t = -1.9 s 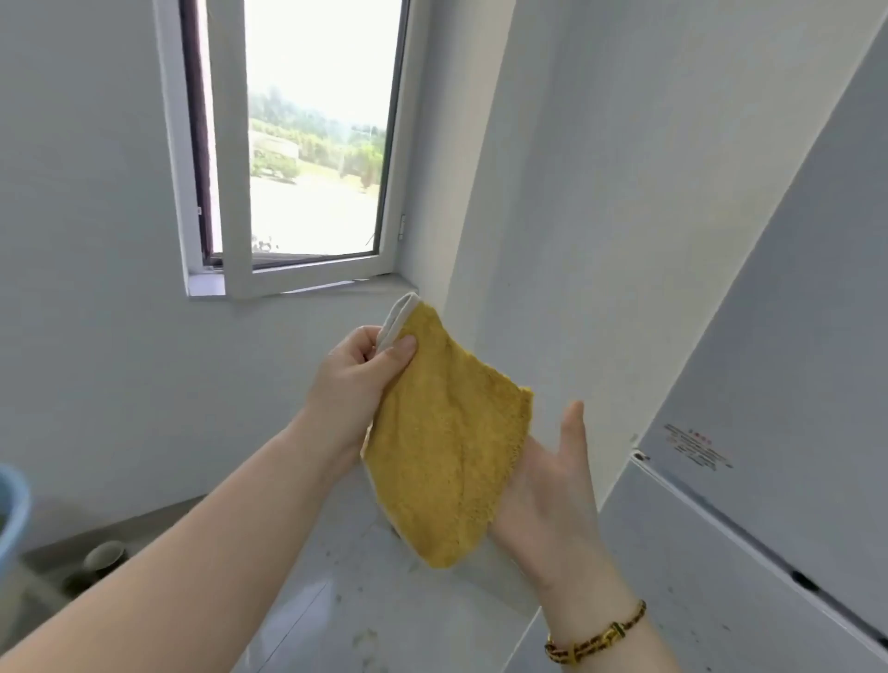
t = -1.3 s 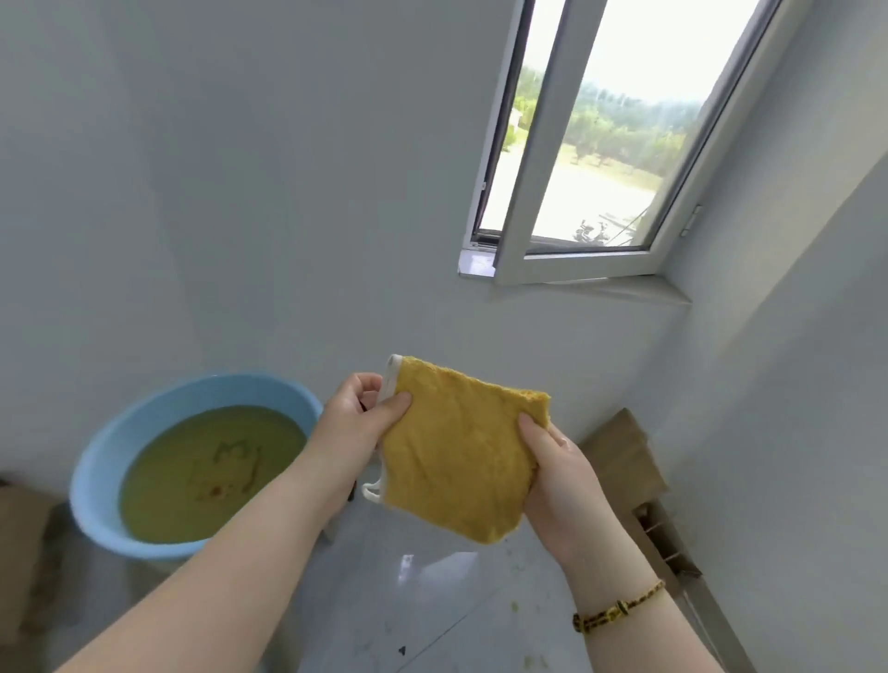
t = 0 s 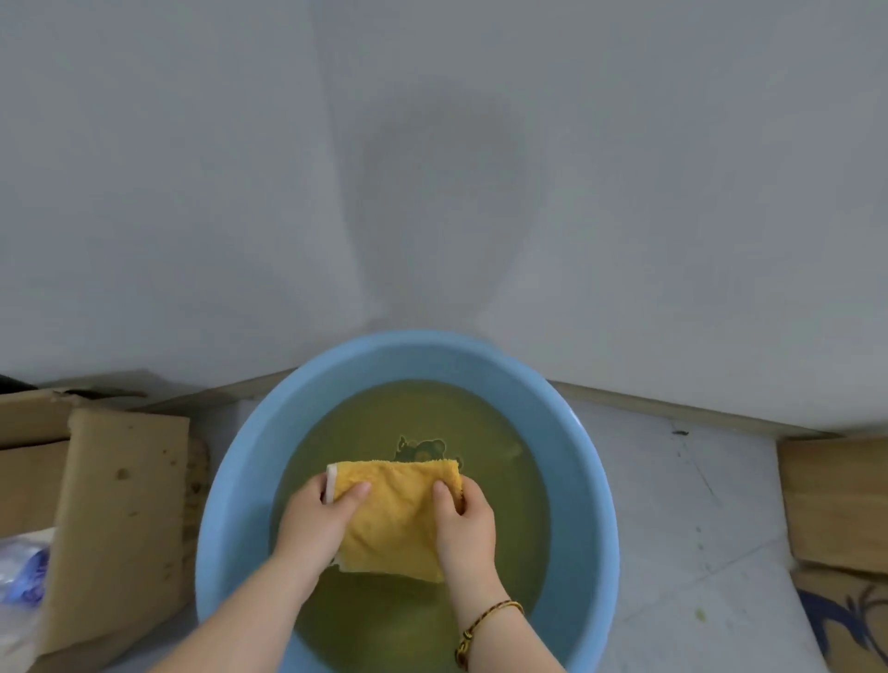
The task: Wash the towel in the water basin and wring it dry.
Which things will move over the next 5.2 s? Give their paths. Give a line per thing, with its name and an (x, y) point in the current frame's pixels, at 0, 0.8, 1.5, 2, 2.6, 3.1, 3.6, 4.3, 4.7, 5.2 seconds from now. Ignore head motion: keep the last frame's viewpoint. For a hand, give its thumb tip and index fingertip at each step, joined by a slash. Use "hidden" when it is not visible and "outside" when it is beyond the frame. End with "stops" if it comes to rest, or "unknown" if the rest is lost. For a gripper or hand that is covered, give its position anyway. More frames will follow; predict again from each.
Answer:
yellow towel: (395, 516) (387, 514) (421, 535) (391, 553) (402, 494) (410, 514) (422, 543) (397, 540) (418, 501) (417, 521)
left hand: (367, 475)/(348, 471) (353, 439)/(351, 456) (409, 452)/(431, 479) (370, 501)/(366, 505) (390, 426)/(399, 436) (413, 467)/(441, 470) (428, 597)/(431, 519) (400, 455)/(402, 500) (434, 393)/(432, 432) (446, 448)/(472, 489)
right hand: (435, 481)/(431, 475) (415, 478)/(412, 500) (455, 461)/(446, 503) (437, 531)/(435, 521) (381, 559)/(431, 482) (415, 565)/(427, 529) (444, 516)/(437, 503) (423, 533)/(412, 513) (378, 520)/(395, 506) (401, 544)/(407, 538)

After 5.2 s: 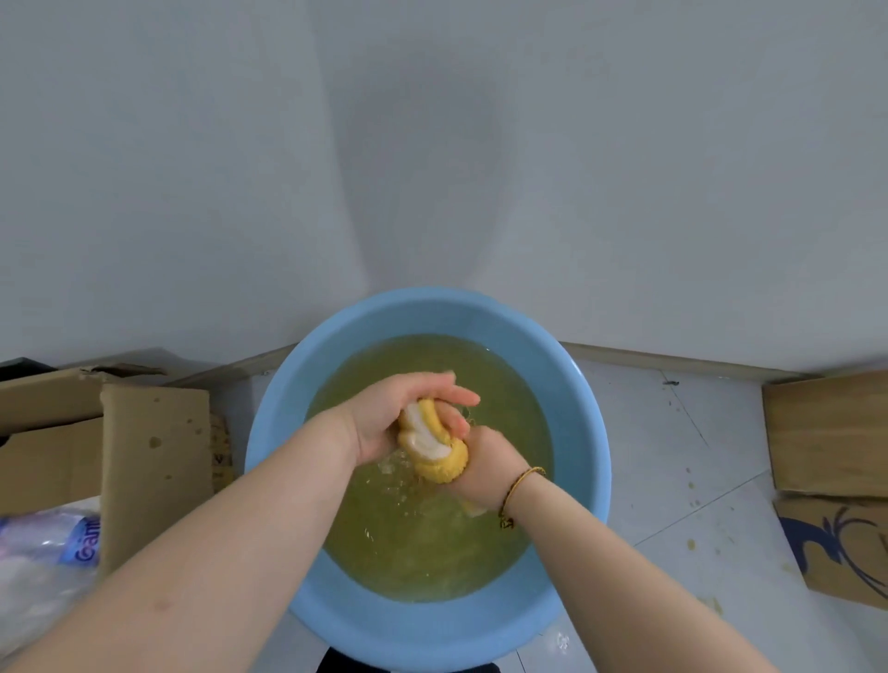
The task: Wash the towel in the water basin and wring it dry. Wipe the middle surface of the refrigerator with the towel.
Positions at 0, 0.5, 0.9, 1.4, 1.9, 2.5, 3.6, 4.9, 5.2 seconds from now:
yellow towel: (436, 444) (428, 456) (448, 442) (450, 433) (423, 408) (420, 425) outside hidden hidden
left hand: (458, 379)/(482, 409) (451, 488)/(444, 482) (423, 414)/(438, 409) (413, 426)/(417, 424) (433, 368)/(377, 349) (417, 325)/(409, 371) outside unknown
right hand: (422, 468)/(427, 464) (456, 370)/(442, 382) (439, 461)/(448, 457) (427, 461)/(444, 453) (455, 438)/(463, 413) (407, 467)/(419, 461) outside unknown

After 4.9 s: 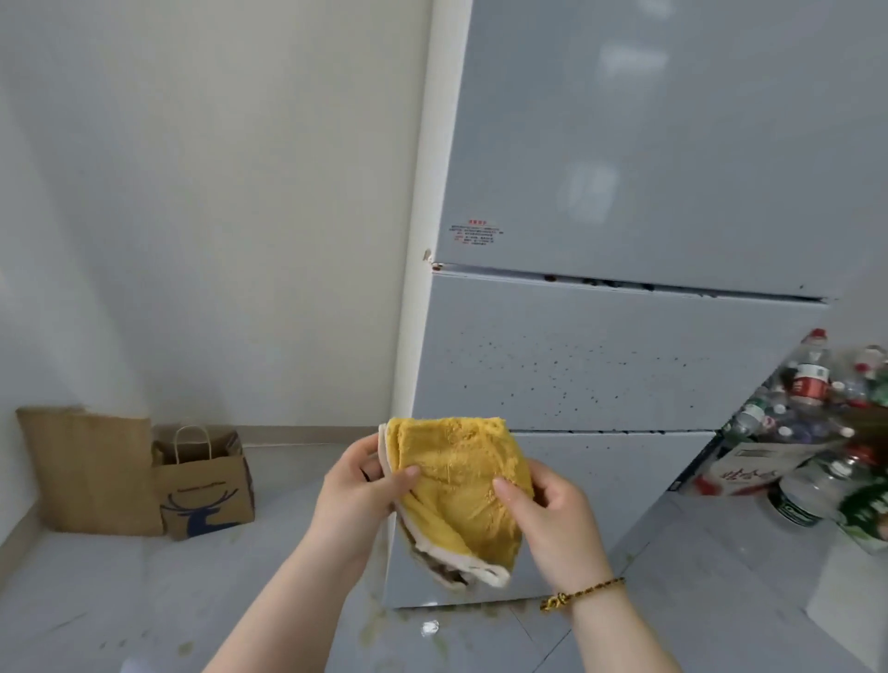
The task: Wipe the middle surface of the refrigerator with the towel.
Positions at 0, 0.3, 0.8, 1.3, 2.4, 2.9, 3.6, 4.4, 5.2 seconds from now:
yellow towel: (452, 493) (475, 449) (596, 361) (707, 306) (571, 301) (595, 295) (666, 307) (687, 314) (670, 303)
refrigerator middle door: (590, 358) (590, 358) (590, 358) (606, 358) (613, 386) (604, 383) (605, 392) (599, 400) (593, 365)
left hand: (419, 474)/(416, 440) (449, 445)/(446, 416) (434, 313)/(410, 284) (441, 278)/(443, 270) (456, 326)/(465, 312) (446, 320)/(454, 299) (573, 331)/(550, 323) (576, 317)/(559, 319) (457, 289)/(418, 248)
right hand: (485, 477)/(481, 479) (517, 427)/(512, 435) (595, 357)/(611, 323) (703, 296)/(725, 276) (521, 291)/(508, 299) (557, 292)/(539, 288) (628, 300)/(614, 296) (641, 308)/(628, 298) (691, 285)/(694, 284)

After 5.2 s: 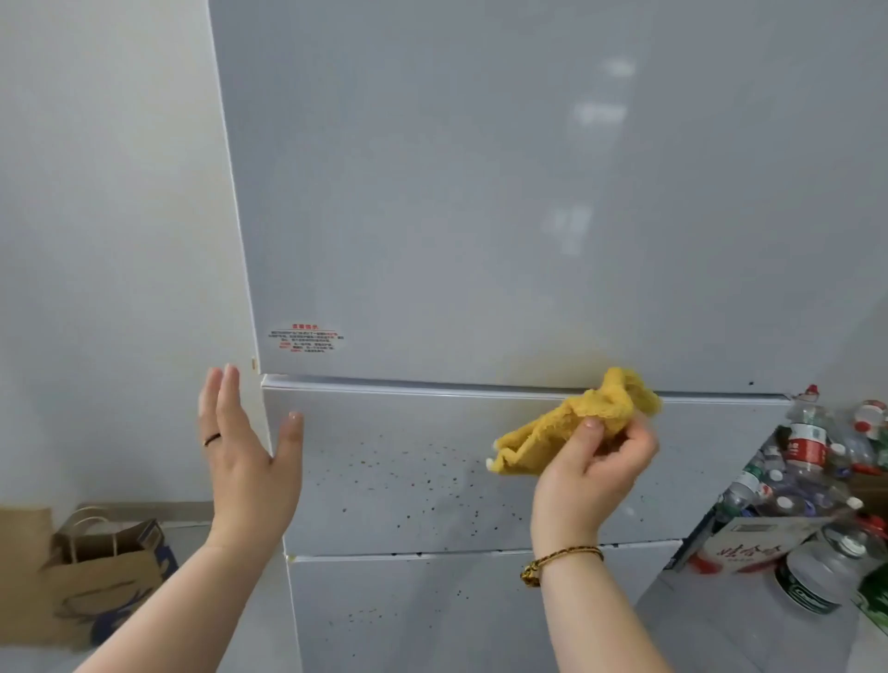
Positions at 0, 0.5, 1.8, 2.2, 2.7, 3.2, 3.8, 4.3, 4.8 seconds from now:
yellow towel: (572, 422) (392, 372) (728, 373) (749, 436) (777, 419) (775, 437) (733, 443) (717, 459) (630, 517)
left hand: (292, 408)/(237, 357) (311, 399)/(264, 343) (501, 444)/(455, 395) (519, 446)/(472, 393) (519, 451)/(497, 381) (522, 452)/(474, 392) (518, 454)/(474, 394) (516, 454)/(478, 393) (510, 453)/(476, 395)
right hand: (590, 405)/(606, 394) (331, 391)/(325, 362) (651, 381)/(681, 341) (739, 401)/(771, 402) (755, 385)/(802, 378) (766, 412)/(800, 388) (730, 413)/(766, 409) (695, 439)/(723, 422) (656, 491)/(659, 492)

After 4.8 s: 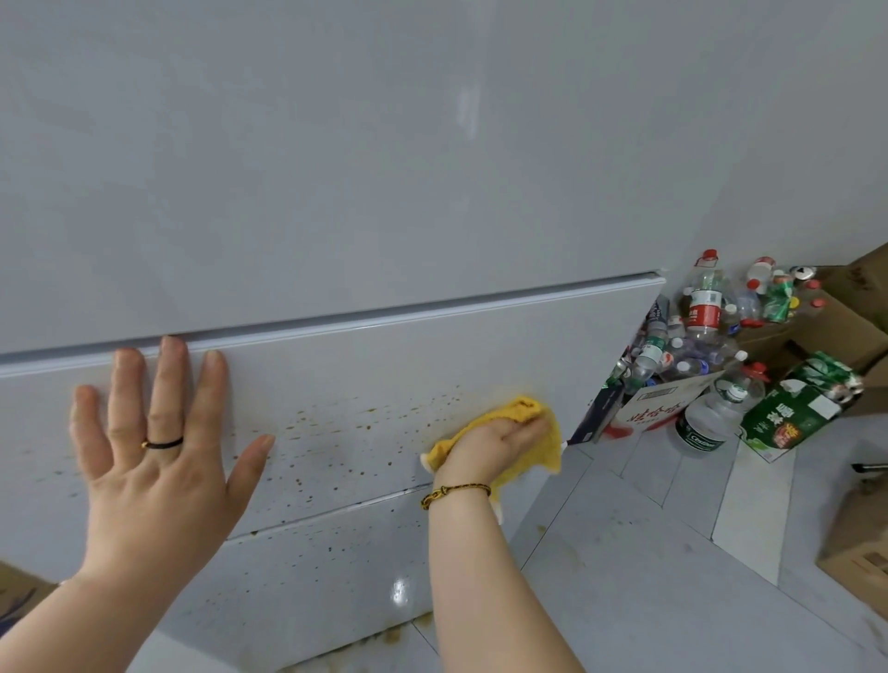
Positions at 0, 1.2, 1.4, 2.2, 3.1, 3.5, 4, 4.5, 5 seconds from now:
yellow towel: (499, 441) (471, 348) (439, 413) (313, 377) (283, 465) (219, 360) (165, 465) (46, 524) (146, 386)
left hand: (273, 422)/(214, 345) (259, 435)/(212, 354) (225, 444)/(189, 368) outside outside outside outside outside outside
right hand: (523, 409)/(534, 405) (408, 339)/(458, 287) (403, 386)/(466, 351) (232, 428)/(226, 368) (291, 486)/(212, 489) (137, 440)/(89, 379) (154, 489)/(63, 488) (33, 559)/outside (99, 443)/(17, 394)

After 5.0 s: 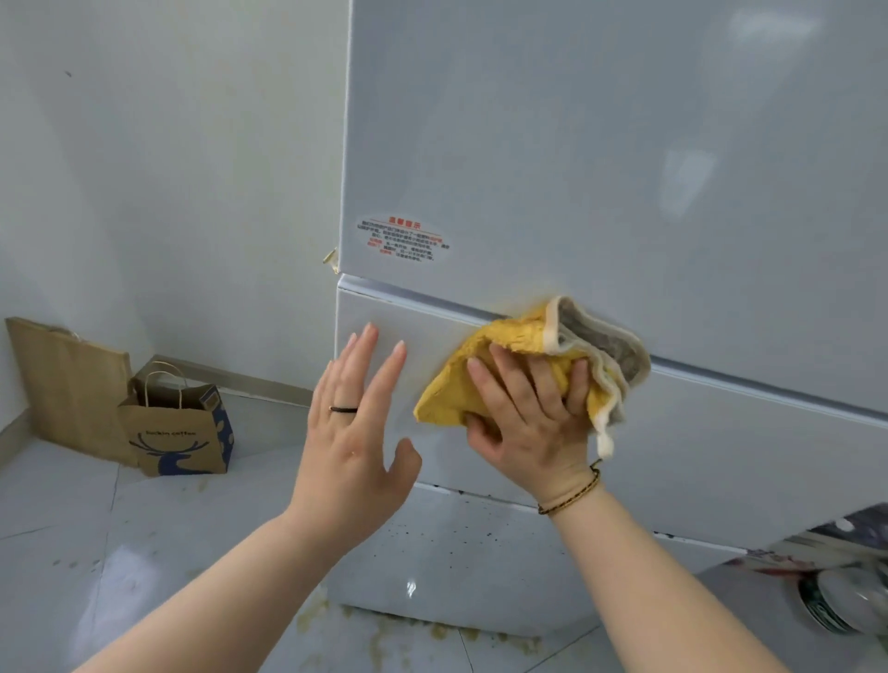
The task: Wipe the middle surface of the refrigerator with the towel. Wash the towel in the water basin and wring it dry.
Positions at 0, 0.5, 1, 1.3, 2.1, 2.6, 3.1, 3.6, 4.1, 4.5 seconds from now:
yellow towel: (538, 366) (621, 486) (636, 521) (745, 535) (449, 561) (168, 512) outside hidden hidden hidden
left hand: (404, 431)/(402, 338) (461, 467)/(474, 383) (507, 490)/(554, 423) (513, 492)/(560, 422) (432, 476)/(441, 487) (146, 464)/(92, 473) outside unknown
right hand: (473, 389)/(471, 340) (619, 461)/(659, 477) (659, 505)/(669, 515) (772, 534)/(776, 527) (511, 490)/(507, 556) (206, 457)/(195, 451) outside unknown

